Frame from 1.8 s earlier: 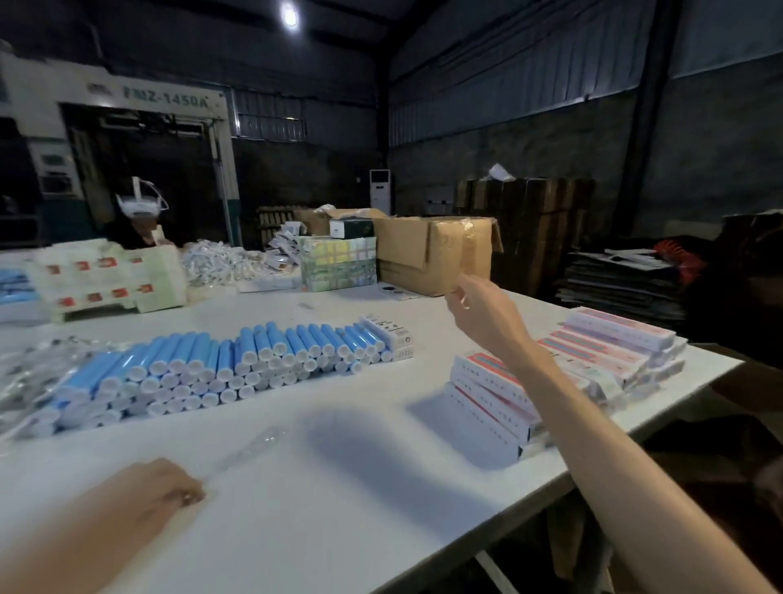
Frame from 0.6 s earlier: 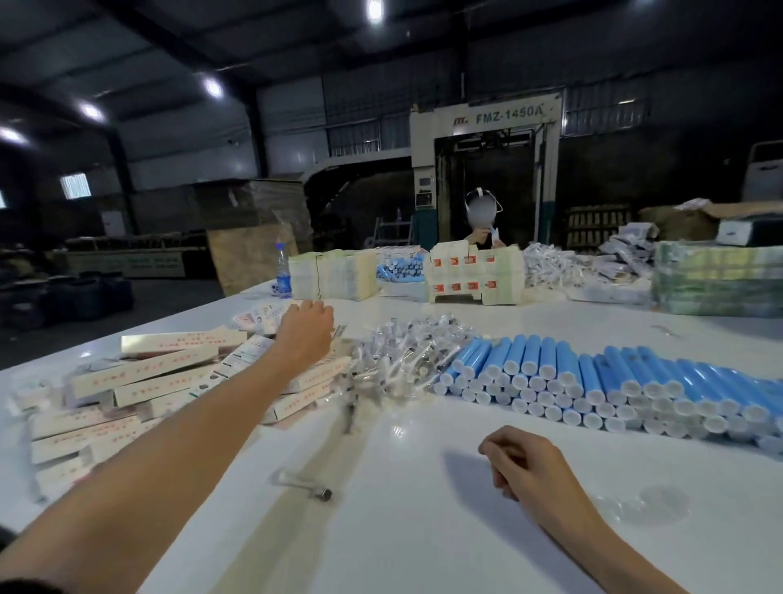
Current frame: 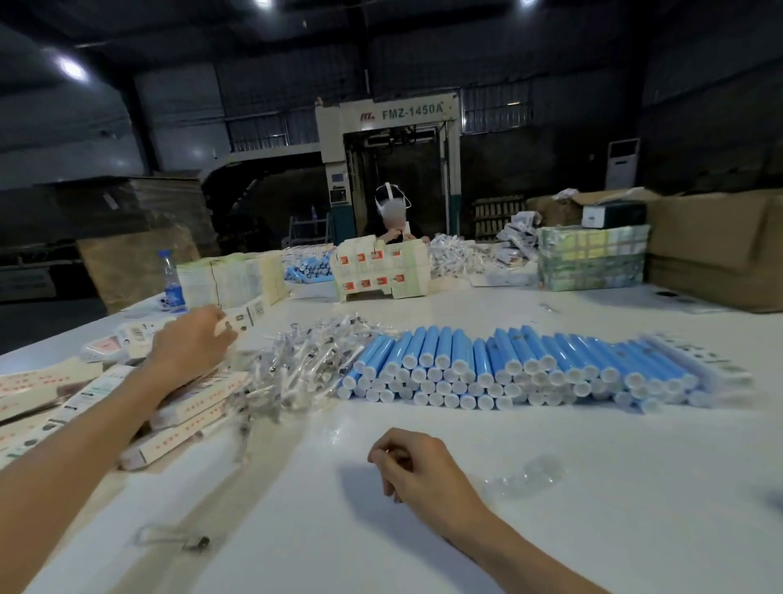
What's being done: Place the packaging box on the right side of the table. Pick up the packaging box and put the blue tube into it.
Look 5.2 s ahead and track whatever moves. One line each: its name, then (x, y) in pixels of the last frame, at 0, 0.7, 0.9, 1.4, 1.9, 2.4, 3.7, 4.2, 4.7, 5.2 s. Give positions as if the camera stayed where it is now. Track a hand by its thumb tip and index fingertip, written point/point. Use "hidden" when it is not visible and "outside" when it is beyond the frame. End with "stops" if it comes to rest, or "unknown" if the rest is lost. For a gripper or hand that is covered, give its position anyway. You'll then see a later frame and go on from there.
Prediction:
white toothbrush packaging box: (235, 321) (383, 413) (377, 424) (393, 414) (404, 419) (406, 432) (246, 432) (285, 433) (439, 424) (441, 435)
blue tube: hidden hidden hidden (538, 345) (526, 285) (421, 310) hidden hidden hidden hidden
brush head in clear wrapper: hidden hidden hidden hidden hidden hidden hidden (348, 343) (456, 300) hidden
left hand: (235, 329)/(222, 324) (387, 402)/(391, 387) (371, 392)/(390, 395) (393, 396)/(400, 385) (407, 405)/(408, 391) (409, 406)/(411, 394) (231, 403)/(245, 396) (280, 406)/(290, 399) (449, 405)/(440, 393) (450, 409)/(440, 398)
right hand: (377, 454)/(372, 467) (487, 362)/(479, 366) (556, 328)/(556, 330) (542, 339)/(547, 341) (519, 280)/(516, 290) (410, 313)/(439, 257) (288, 406)/(274, 387) (368, 339)/(367, 331) (467, 281)/(474, 273) (415, 339)/(425, 329)

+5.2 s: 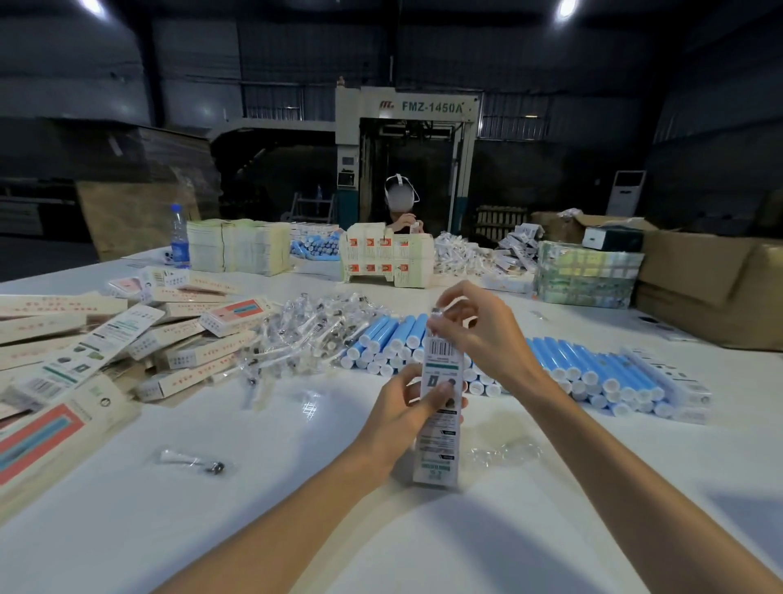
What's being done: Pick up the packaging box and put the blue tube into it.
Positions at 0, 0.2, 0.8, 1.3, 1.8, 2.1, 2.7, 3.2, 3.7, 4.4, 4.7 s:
white toothbrush packaging box: (440, 404) (437, 404) (440, 405) (444, 410) (442, 411) (442, 412) (443, 415) (444, 419) (438, 422) (503, 429) (697, 494)
left hand: (453, 382)/(442, 374) (448, 382)/(439, 374) (448, 381)/(422, 320) (458, 385)/(435, 336) (453, 390)/(438, 336) (454, 391)/(437, 335) (460, 391)/(437, 332) (461, 388)/(437, 328) (454, 388)/(437, 338) (469, 413)/(448, 356) (473, 456)/(495, 450)
right hand: (431, 317)/(442, 309) (447, 318)/(441, 317) (452, 367)/(454, 337) (454, 371)/(450, 340) (458, 323)/(455, 316) (458, 328)/(454, 327) (456, 340)/(453, 337) (456, 345)/(457, 346) (451, 353)/(444, 341) (497, 409)/(483, 390) (683, 493)/(690, 462)

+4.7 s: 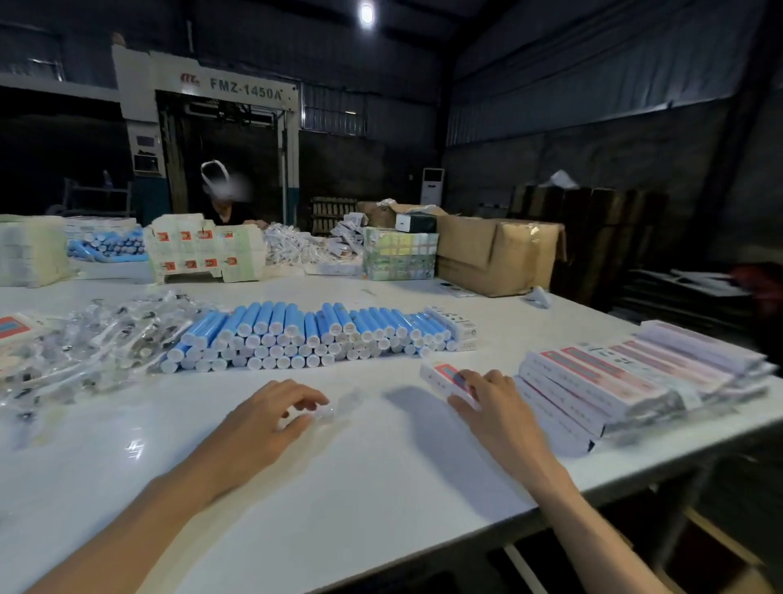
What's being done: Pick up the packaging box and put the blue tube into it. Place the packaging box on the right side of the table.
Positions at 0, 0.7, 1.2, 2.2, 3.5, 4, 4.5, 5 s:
white toothbrush packaging box: (455, 387) (522, 402) (486, 390) stops
white toothbrush packaging box: (15, 329) (15, 329) (15, 329) outside (217, 363) (230, 360) (250, 370) (246, 368)
blue tube: hidden hidden hidden hidden (347, 315) (356, 284) (291, 263) (265, 293)
left hand: (309, 414)/(326, 402) (304, 424)/(321, 423) (270, 396)/(285, 397) (1, 330)/outside (221, 379)/(237, 371) (240, 356)/(241, 351) (260, 362)/(257, 357) (258, 361)/(258, 354)
right hand: (455, 393)/(459, 372) (523, 412)/(531, 401) (312, 370)/(305, 376) (266, 402)/(254, 409) (348, 309)/(352, 317) (356, 288)/(359, 294) (289, 252)/(319, 228) (262, 302)/(260, 273)

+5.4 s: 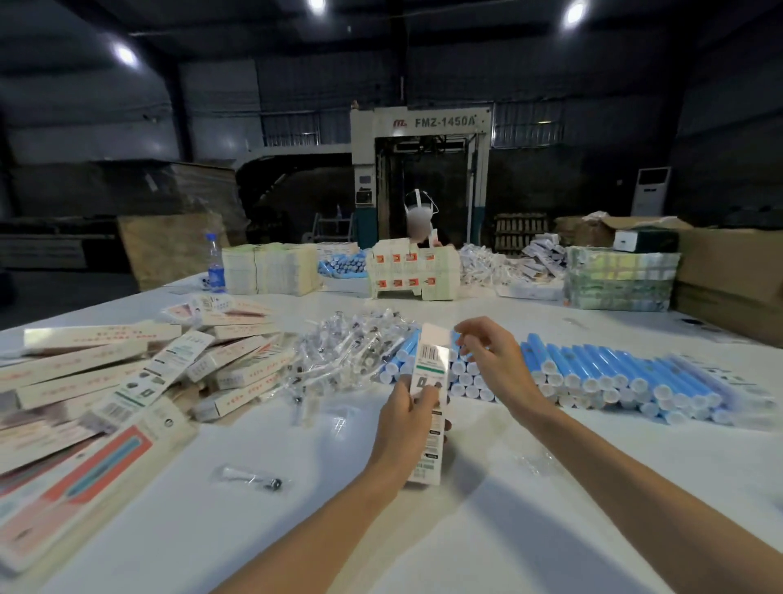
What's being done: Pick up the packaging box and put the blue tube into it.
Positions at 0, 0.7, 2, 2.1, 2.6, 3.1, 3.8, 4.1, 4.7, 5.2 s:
white toothbrush packaging box: (429, 404) (322, 419) (460, 414) (459, 415) (464, 415) (465, 423) (465, 424) (462, 423) stops
left hand: (430, 388)/(433, 381) (315, 398)/(319, 389) (465, 397)/(455, 384) (465, 396)/(455, 384) (471, 397)/(441, 335) (471, 403)/(448, 344) stops
right hand: (470, 339)/(457, 332) (314, 407)/(308, 410) (440, 334)/(444, 335) (460, 328)/(454, 327) (463, 385)/(470, 338) (479, 346)/(478, 341) (480, 338)/(477, 334) (475, 339)/(474, 343) (468, 344)/(463, 343) (474, 368)/(463, 347)

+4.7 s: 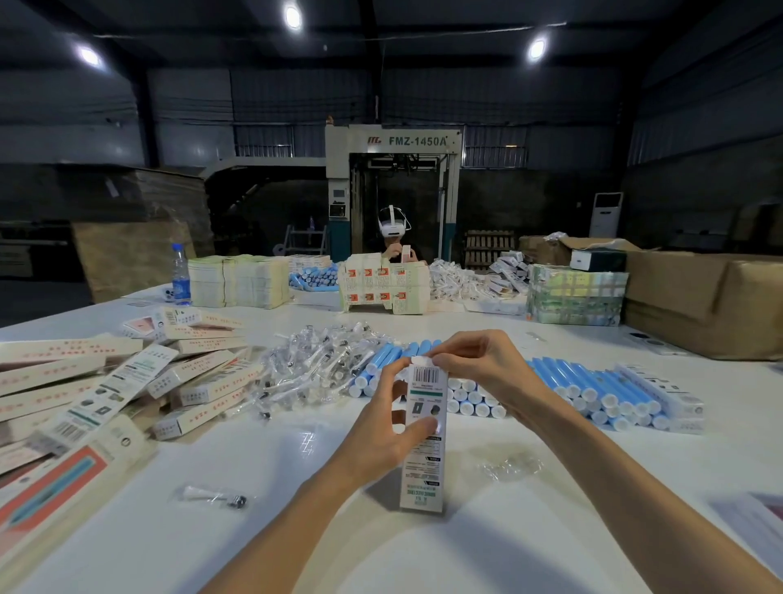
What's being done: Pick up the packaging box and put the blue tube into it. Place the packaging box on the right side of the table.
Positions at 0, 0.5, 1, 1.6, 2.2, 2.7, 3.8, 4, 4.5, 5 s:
white toothbrush packaging box: (425, 435) (424, 438) (429, 431) (590, 475) (771, 540) (750, 518) stops
white toothbrush packaging box: (190, 372) (190, 372) (190, 372) hidden hidden hidden (201, 359) (210, 358) (348, 365) (418, 408)
left hand: (437, 418)/(414, 359) (437, 415)/(416, 357) (426, 410)/(401, 358) (446, 468)/(464, 444) (439, 465)/(459, 464) (441, 470)/(460, 473) (216, 363)/(195, 362) (219, 353)/(204, 350) (341, 338)/(347, 350) (408, 384)/(420, 394)
right hand: (433, 358)/(428, 357) (438, 380)/(428, 360) (434, 385)/(435, 356) (581, 483)/(576, 431) (763, 579)/outside (574, 446)/(579, 425) (431, 436)/(424, 442) (432, 438)/(425, 443) (433, 425)/(425, 430) (507, 349)/(508, 341)

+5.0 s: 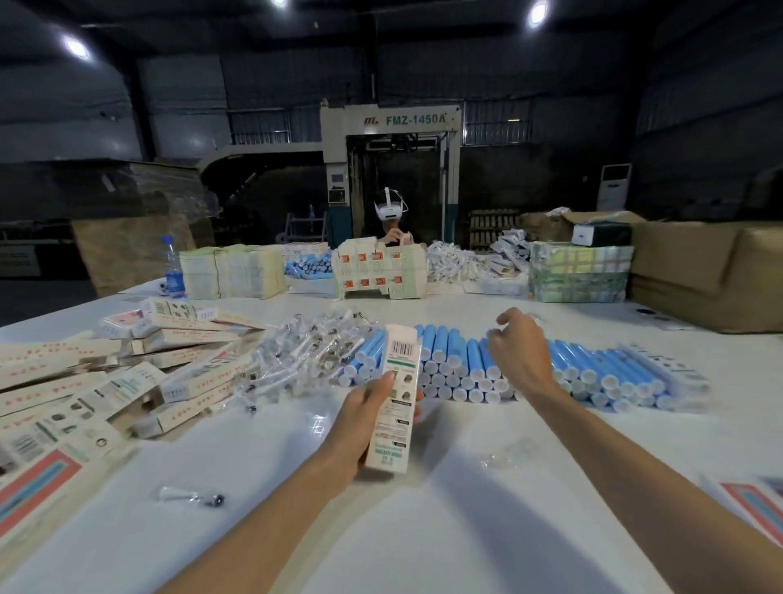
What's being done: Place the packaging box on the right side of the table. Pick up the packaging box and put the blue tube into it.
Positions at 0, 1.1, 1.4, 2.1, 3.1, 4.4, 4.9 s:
white toothbrush packaging box: (395, 399) (400, 416) (398, 417) (283, 397) (292, 395) (398, 434) (401, 428)
blue tube: hidden (462, 286) (436, 313) hidden hidden hidden hidden
brush head in clear wrapper: hidden hidden hidden (339, 340) (363, 351) (416, 337) hidden
left hand: (392, 373)/(406, 382) (411, 390)/(415, 381) (413, 386)/(419, 376) (297, 375)/(312, 382) (327, 376)/(343, 370) (414, 392)/(419, 389) (414, 389)/(416, 371)
right hand: (499, 332)/(501, 323) (457, 281)/(490, 247) (430, 326)/(438, 291) (356, 342)/(345, 339) (369, 349)/(375, 343) (411, 336)/(414, 339) (421, 385)/(429, 342)

